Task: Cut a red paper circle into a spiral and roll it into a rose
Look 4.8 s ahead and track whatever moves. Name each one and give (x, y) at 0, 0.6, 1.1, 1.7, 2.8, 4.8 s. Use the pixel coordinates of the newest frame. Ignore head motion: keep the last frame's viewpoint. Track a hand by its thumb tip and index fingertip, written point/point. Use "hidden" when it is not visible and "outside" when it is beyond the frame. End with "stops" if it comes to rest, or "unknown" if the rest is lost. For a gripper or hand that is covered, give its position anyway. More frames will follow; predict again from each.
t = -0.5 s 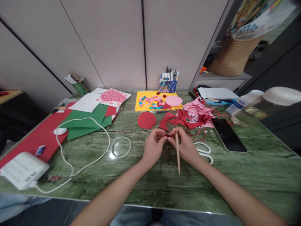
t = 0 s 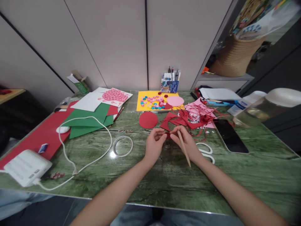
red rolled paper rose: (168, 134) (170, 134) (170, 136) (169, 134) (168, 134) (160, 113)
wooden stick: (184, 148) (182, 150) (186, 149) (179, 152) (178, 150) hidden
left hand: (167, 135)/(164, 132) (170, 138)/(167, 133) (169, 137)/(165, 133) (170, 137)/(166, 132) (169, 137)/(166, 133) (162, 113)/(156, 111)

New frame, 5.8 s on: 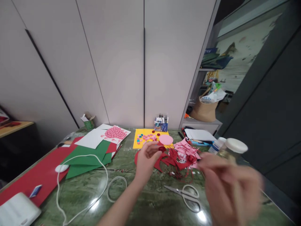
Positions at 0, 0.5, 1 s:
wooden stick: (238, 202) (182, 176) (183, 176)
right hand: (203, 182)/(211, 188) (167, 151)/(172, 153) (166, 152)/(171, 154)

